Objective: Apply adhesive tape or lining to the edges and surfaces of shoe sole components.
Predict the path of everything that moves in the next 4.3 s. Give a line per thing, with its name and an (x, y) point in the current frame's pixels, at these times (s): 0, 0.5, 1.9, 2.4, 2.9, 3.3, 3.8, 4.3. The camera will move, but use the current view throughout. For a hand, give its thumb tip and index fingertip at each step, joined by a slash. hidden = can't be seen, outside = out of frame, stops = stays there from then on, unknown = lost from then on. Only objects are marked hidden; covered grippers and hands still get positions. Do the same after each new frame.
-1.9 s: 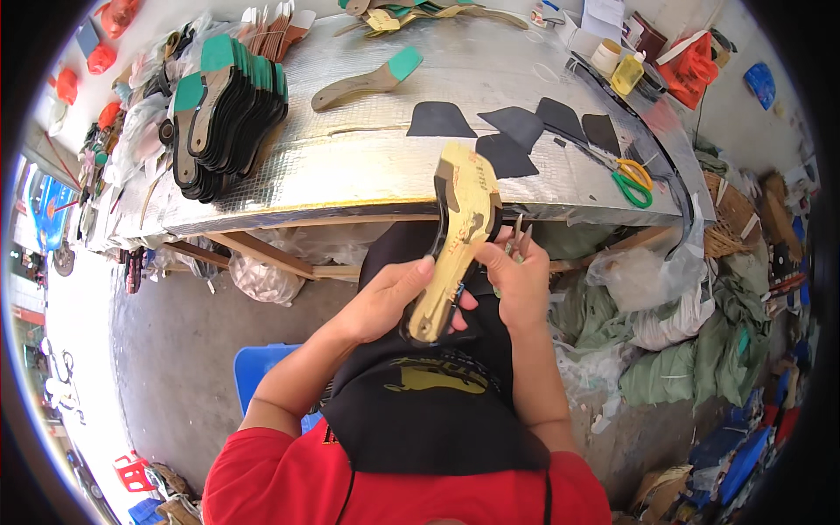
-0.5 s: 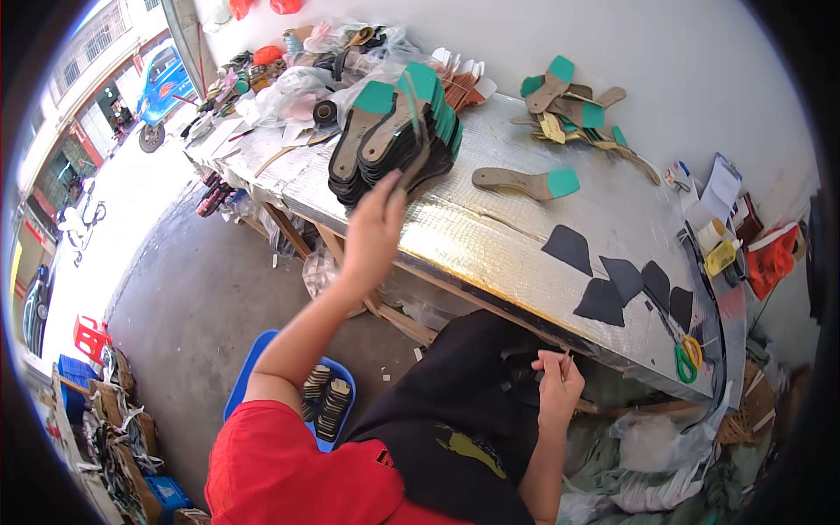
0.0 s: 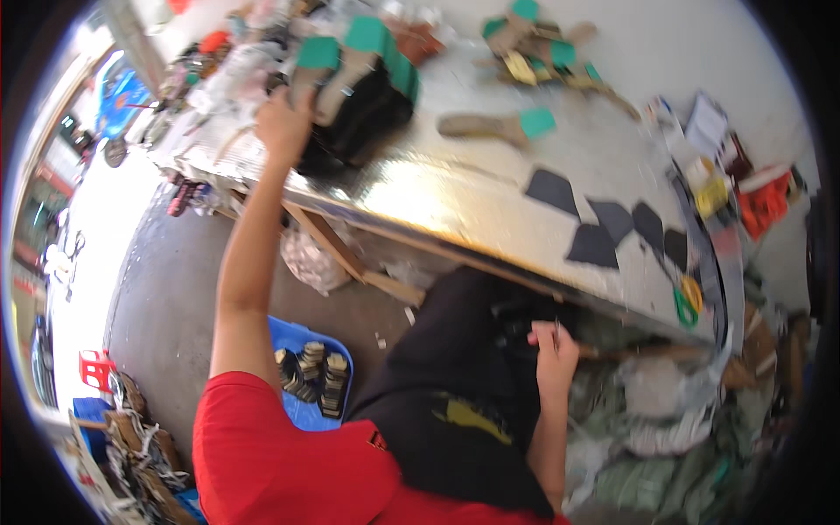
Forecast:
green-tipped brown insole: (499, 127) (499, 127) (499, 127) (499, 127) (499, 127) (499, 127) (499, 127) (518, 105)
small thread snips: (555, 335) (514, 306) (749, 404) hidden hidden hidden (683, 447) (613, 347)
black edging strip: hidden hidden (601, 384) (645, 431) (701, 522) (752, 433) (628, 409) (619, 320)
clear backing film strip: hidden hidden (530, 404) (436, 373) (454, 364) (651, 441) hidden hidden
left hand: (307, 92)/(283, 89) (467, 286)/(467, 283) (480, 363)/(469, 366) (379, 257)/(380, 263) (406, 276)/(406, 274) outside (506, 131)/(498, 110) (513, 116)/(511, 107)
right hand: (543, 327)/(535, 328) (517, 309)/(518, 302) (770, 395)/(769, 394) unknown

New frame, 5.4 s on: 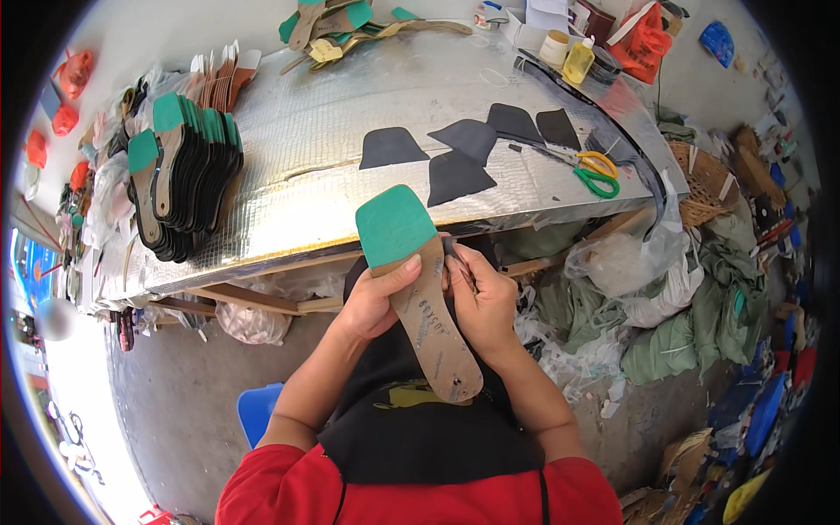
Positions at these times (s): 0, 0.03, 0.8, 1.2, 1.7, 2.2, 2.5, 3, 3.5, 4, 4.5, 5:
green-tipped brown insole: (420, 291) (420, 292) (424, 288) (434, 267) (402, 274) (421, 289) (410, 269) (361, 224) (322, 222) (376, 299) (393, 307) (393, 300)
small thread snips: (467, 276) (467, 276) (471, 289) (471, 271) (473, 272) (475, 273) (471, 267) (414, 344) (431, 301) (477, 266) (418, 296) (452, 278)
black edging strip: (449, 248) (449, 249) (447, 275) (443, 268) (437, 259) (419, 242) (407, 230) (386, 210) (380, 230) (412, 252) (401, 224) (368, 208)
left hand: (415, 258)/(441, 244) (414, 260)/(440, 247) (417, 254)/(436, 244) (428, 274)/(442, 255) (426, 268)/(432, 267) (440, 293)/(448, 294) (428, 280)/(437, 283) (370, 215)/(388, 226) (325, 209)/(356, 198) (401, 287)/(395, 284) (402, 259)/(408, 269) (384, 242)/(409, 251)
right hand: (452, 268)/(451, 245) (451, 268)/(449, 246) (450, 292)/(445, 306) (450, 271)/(442, 283) (461, 283)/(455, 274) (440, 272)/(440, 278) (442, 276)/(436, 262) (421, 336)/(418, 313) (409, 285)/(400, 299) (468, 266)/(458, 247) (411, 286)/(419, 272) (429, 281)/(420, 286)

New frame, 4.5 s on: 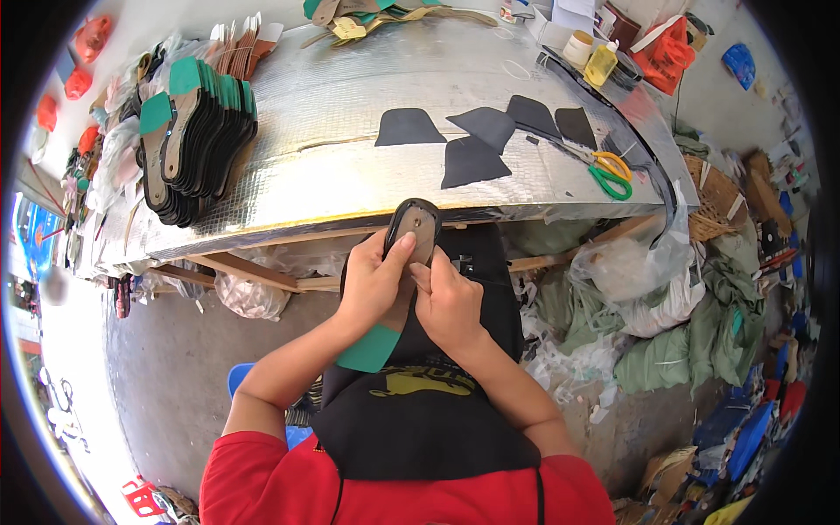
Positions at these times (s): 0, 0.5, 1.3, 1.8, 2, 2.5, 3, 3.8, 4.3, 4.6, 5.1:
green-tipped brown insole: (398, 286) (400, 278) (374, 255) (294, 280) (280, 285) (334, 294) (385, 289) (413, 303) (424, 306) (416, 312) (416, 305)
small thread snips: (424, 277) (460, 262) (442, 275) (438, 244) (428, 277) (446, 276) (461, 274) (460, 256) hidden hidden hidden
black edging strip: (413, 202) (382, 183) (317, 162) (260, 212) (215, 234) (262, 248) (320, 212) (403, 226) (422, 227) (416, 237) (410, 230)
left hand: (412, 237)/(416, 249) (396, 218)/(420, 230) (367, 207)/(383, 203) (271, 225)/(303, 246) (242, 241)/(276, 252) (294, 255)/(330, 267) (370, 252)/(400, 276) (429, 293)/(425, 280) (411, 229)/(424, 234) (407, 232)/(422, 250) (393, 247)/(425, 262)
right hand: (418, 267)/(427, 253) (437, 262)/(427, 268) (421, 276)/(411, 268) (413, 249)/(404, 247) (432, 244)/(406, 261) (389, 274)/(362, 280) (448, 267)/(435, 287) (439, 257)/(433, 259) (435, 242)/(438, 259) (429, 309)/(432, 308) (435, 314)/(434, 310)

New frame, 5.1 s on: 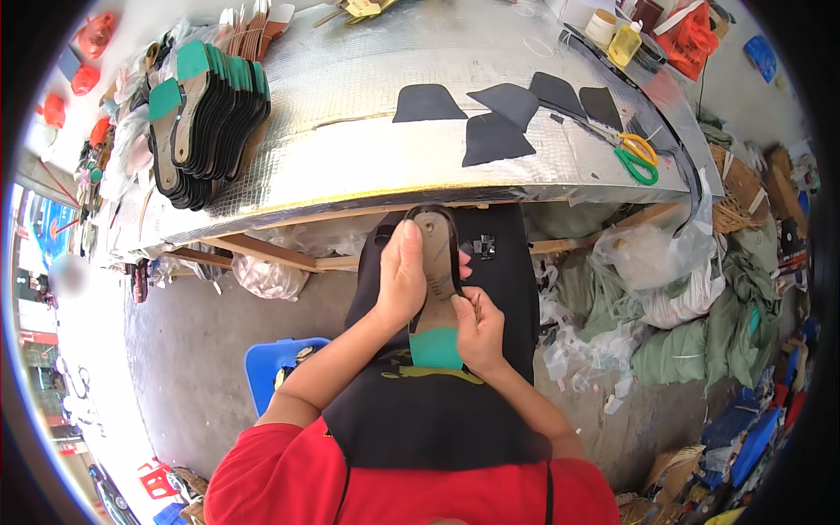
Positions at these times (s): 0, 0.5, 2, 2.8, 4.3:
green-tipped brown insole: (434, 287) (454, 255) (474, 223) (156, 126) (159, 132)
small thread snips: hidden hidden (526, 241) hidden (541, 228)
black edging strip: (429, 209) (437, 156) (428, 327) hidden hidden
short black strip offcut: hidden (401, 243) (401, 243) (414, 259) (479, 227)
left hand: (411, 226)/(445, 242) (446, 260)/(460, 248) (446, 263)/(485, 270) (166, 139)/(141, 149) (472, 214)/(478, 204)
right hand: (455, 297)/(453, 292) (481, 261)/(474, 255) (490, 234)/(493, 237) (470, 253)/(466, 254) (524, 206)/(511, 206)

